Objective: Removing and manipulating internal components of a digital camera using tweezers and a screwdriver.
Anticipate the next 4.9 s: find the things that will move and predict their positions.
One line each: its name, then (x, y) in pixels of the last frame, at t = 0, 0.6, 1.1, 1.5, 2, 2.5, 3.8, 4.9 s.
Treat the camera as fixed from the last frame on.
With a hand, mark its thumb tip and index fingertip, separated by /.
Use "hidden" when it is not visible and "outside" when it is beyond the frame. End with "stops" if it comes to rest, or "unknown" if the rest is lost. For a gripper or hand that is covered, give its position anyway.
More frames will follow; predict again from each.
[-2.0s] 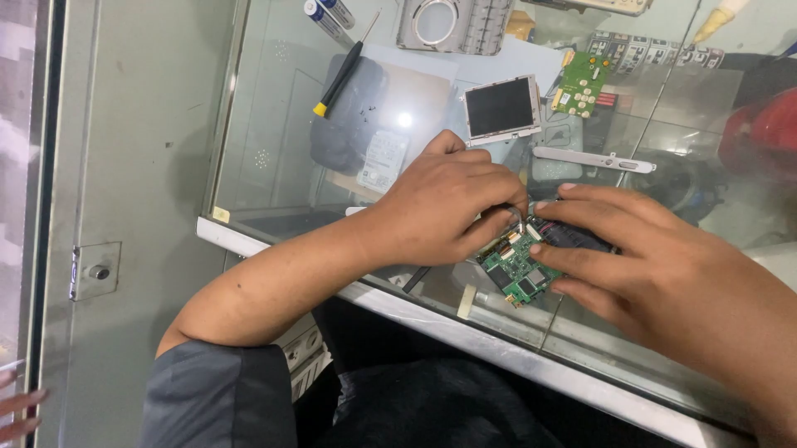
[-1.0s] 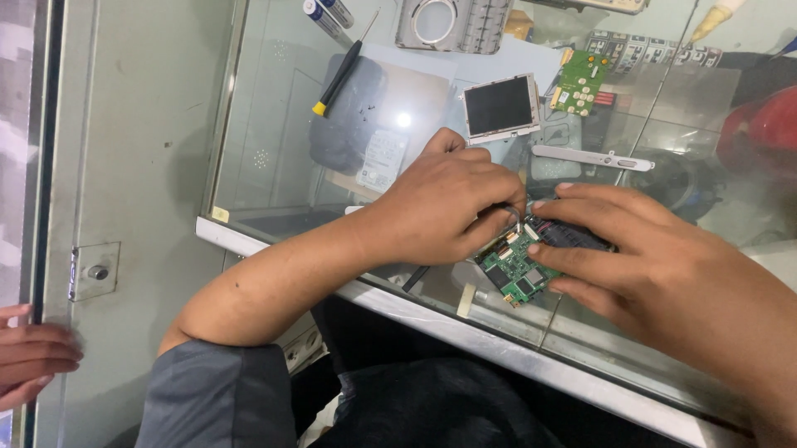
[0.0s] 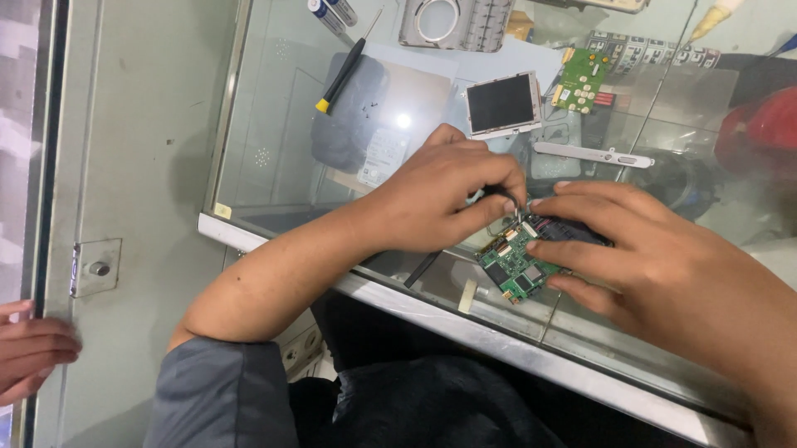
opened digital camera body with green circuit board: (543, 253) (536, 252) (550, 249) (556, 248) (558, 250) (559, 251) (561, 250) (569, 257)
black curved-tip tweezers: (493, 193) (468, 229) (471, 240) (491, 251) (497, 252) (495, 254) (484, 249) (455, 146)
left hand: (509, 201)/(517, 207) (464, 237)/(476, 220) (492, 251)/(484, 240) (500, 247)/(483, 246) (503, 246)/(476, 253) (504, 251)/(478, 253) (501, 250)/(481, 243) (467, 150)/(482, 122)
right hand: (553, 296)/(537, 257) (548, 296)/(535, 255) (564, 293)/(539, 254) (563, 299)/(545, 255) (561, 292)/(549, 251) (562, 293)/(552, 250) (564, 293)/(552, 250) (579, 315)/(577, 217)

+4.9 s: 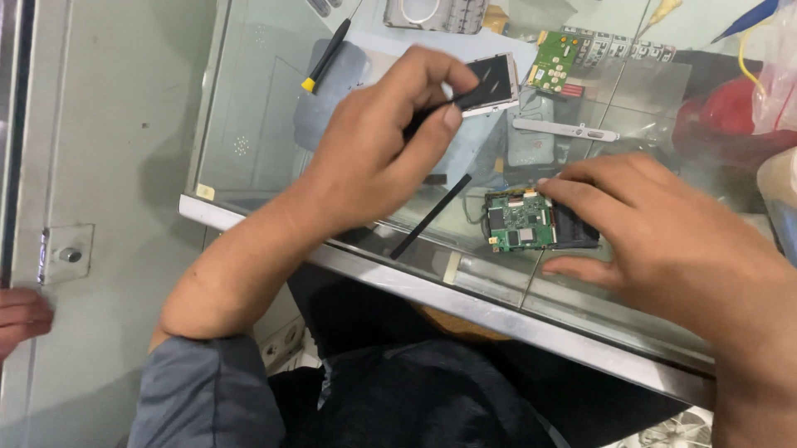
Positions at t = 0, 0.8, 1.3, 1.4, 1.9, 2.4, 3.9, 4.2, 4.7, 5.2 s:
opened digital camera body with green circuit board: (542, 221) (533, 228) (533, 229) (535, 228) (540, 220) (557, 205) (588, 194) (587, 194) (560, 198) (544, 207)
black curved-tip tweezers: (438, 109) (471, 157) hidden hidden hidden hidden (460, 173) (454, 176) (483, 256) (502, 270)
left hand: (450, 113)/(463, 87) (457, 181)/(477, 157) (487, 258)/(499, 190) (487, 255)/(506, 188) (485, 246)/(502, 182) (493, 214)/(513, 179) (502, 207)/(499, 189) (505, 211)/(496, 192) (510, 197)/(520, 223) (528, 208)/(522, 232)
right hand: (551, 275)/(549, 184) (582, 233)/(550, 191) (563, 245)/(550, 205) (562, 242)/(551, 201) (566, 269)/(578, 178) (565, 250)/(588, 179) (606, 220)/(611, 202) (601, 217)/(616, 203) (602, 226)/(602, 222) (578, 222)/(584, 224)

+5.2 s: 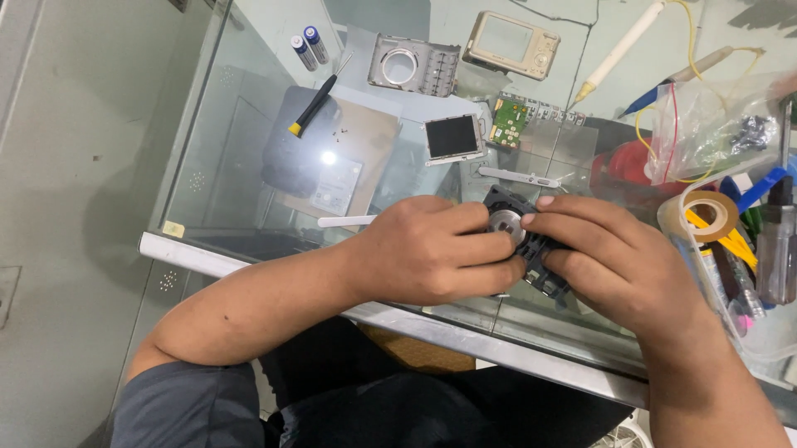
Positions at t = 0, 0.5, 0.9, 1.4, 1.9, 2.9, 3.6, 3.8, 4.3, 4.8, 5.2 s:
opened digital camera body with green circuit board: (523, 241) (515, 256) (519, 263) (515, 264) (511, 272) (511, 271) (512, 278) (513, 277) (523, 261) (516, 265) (510, 277)
black curved-tip tweezers: (496, 294) (489, 297) (483, 300) hidden hidden (472, 296) (479, 303) (475, 300) (470, 268) (476, 271) (479, 298)
left hand: (515, 242)/(509, 262) (513, 263)/(497, 281) (511, 303)/(491, 274) (506, 243)/(495, 266) (505, 255)/(479, 281) (494, 245)/(484, 269) (498, 265)/(494, 275) (497, 270)/(491, 273) (511, 264)/(521, 262) (489, 257)/(487, 271) (490, 287)/(490, 277)
right hand: (548, 253)/(551, 255) (541, 271)/(540, 265) (547, 271)/(544, 267) (550, 275)/(533, 269) (529, 266)/(530, 278) (542, 257)/(538, 272) (526, 267)/(538, 278) (538, 258)/(535, 276) (560, 252)/(547, 261) (574, 270)/(542, 265) (536, 260)/(536, 278)

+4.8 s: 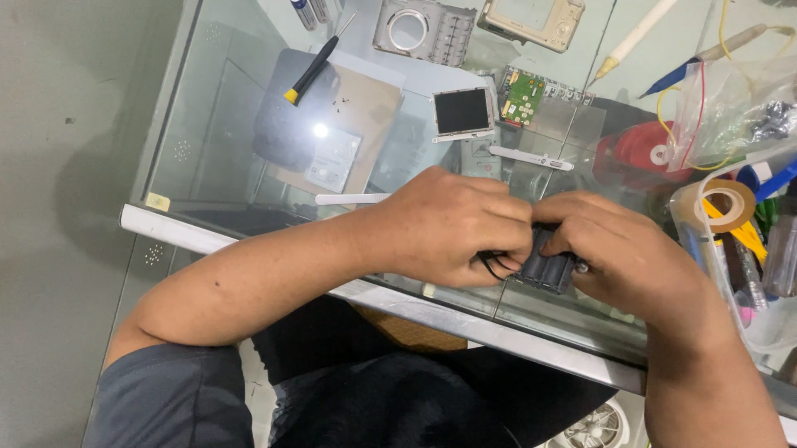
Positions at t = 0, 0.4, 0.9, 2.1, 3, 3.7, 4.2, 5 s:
opened digital camera body with green circuit board: (529, 253) (521, 264) (540, 236) (544, 214) (550, 215) (546, 216) (552, 218) (562, 216)
black curved-tip tweezers: (488, 259) (488, 286) (483, 256) (474, 204) (493, 250) (491, 265) (492, 280) (480, 251)
left hand: (502, 244)/(500, 259) (499, 274)/(501, 264) (500, 225)/(495, 240) (520, 201)/(523, 203) (521, 203)/(514, 210) (513, 209)/(508, 221) (525, 222)/(515, 231) (539, 224)/(540, 207)
right hand: (586, 259)/(556, 253) (549, 248)/(549, 266) (578, 236)/(572, 241) (547, 221)/(568, 210) (548, 217)/(573, 213) (541, 227)/(565, 211) (548, 219)/(578, 214) (558, 215)/(584, 216)

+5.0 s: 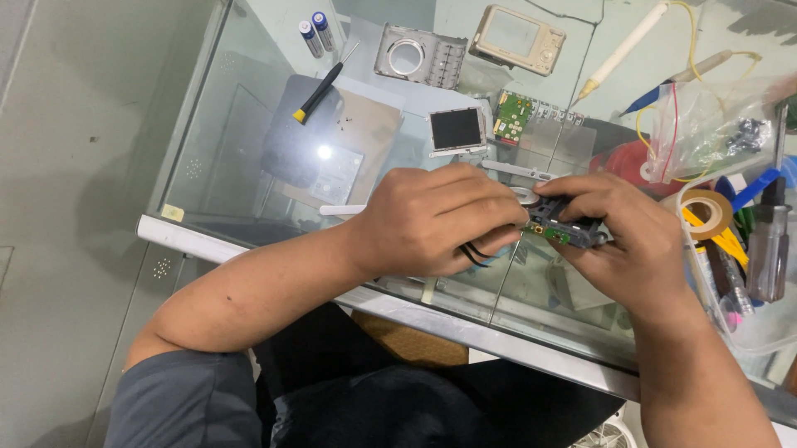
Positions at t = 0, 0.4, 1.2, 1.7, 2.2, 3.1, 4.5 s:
opened digital camera body with green circuit board: (543, 219) (528, 222) (528, 226) (535, 223) (543, 225) (573, 206) (572, 199)
black curved-tip tweezers: (468, 250) (478, 233) (477, 248) (467, 242) (450, 212) (432, 175) (426, 149)
strip of yellow tape: hidden hidden hidden hidden (507, 219) (526, 183) (494, 171)
left hand: (520, 225)/(521, 210) (505, 190)/(507, 202) (494, 205)/(494, 218) (500, 209)/(503, 212) (500, 211)/(506, 208) (479, 168)/(499, 131) (480, 162)/(467, 162)
right hand: (542, 221)/(565, 220) (519, 242)/(542, 198) (517, 239)/(529, 205) (527, 234)/(544, 200) (529, 236)/(549, 203) (560, 211)/(582, 193) (559, 210)/(596, 188)

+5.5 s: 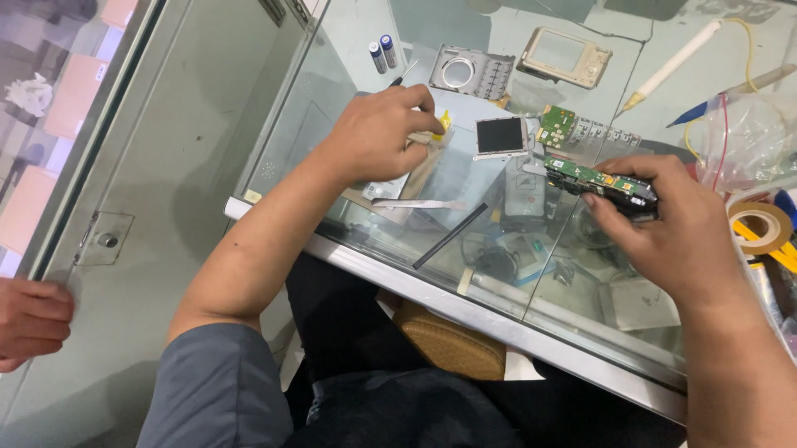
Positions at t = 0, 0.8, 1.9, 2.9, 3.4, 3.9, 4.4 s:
opened digital camera body with green circuit board: (600, 185) (586, 214) (561, 198) (554, 203) (554, 203) (547, 227) (544, 227)
black curved-tip tweezers: hidden (483, 205) (484, 174) (504, 204) (491, 190) (407, 168) (397, 171)
left hand: (414, 145)/(438, 137) (527, 202)/(531, 192) (516, 188)/(513, 177) (529, 190)/(539, 182) (524, 194)/(530, 171) (415, 173)/(419, 172) (378, 100)/(372, 87)
right hand: (595, 201)/(616, 168) (578, 229)/(604, 210) (562, 222)/(573, 188) (554, 229)/(567, 197) (559, 229)/(563, 198) (554, 250)/(548, 217) (552, 253)/(544, 216)

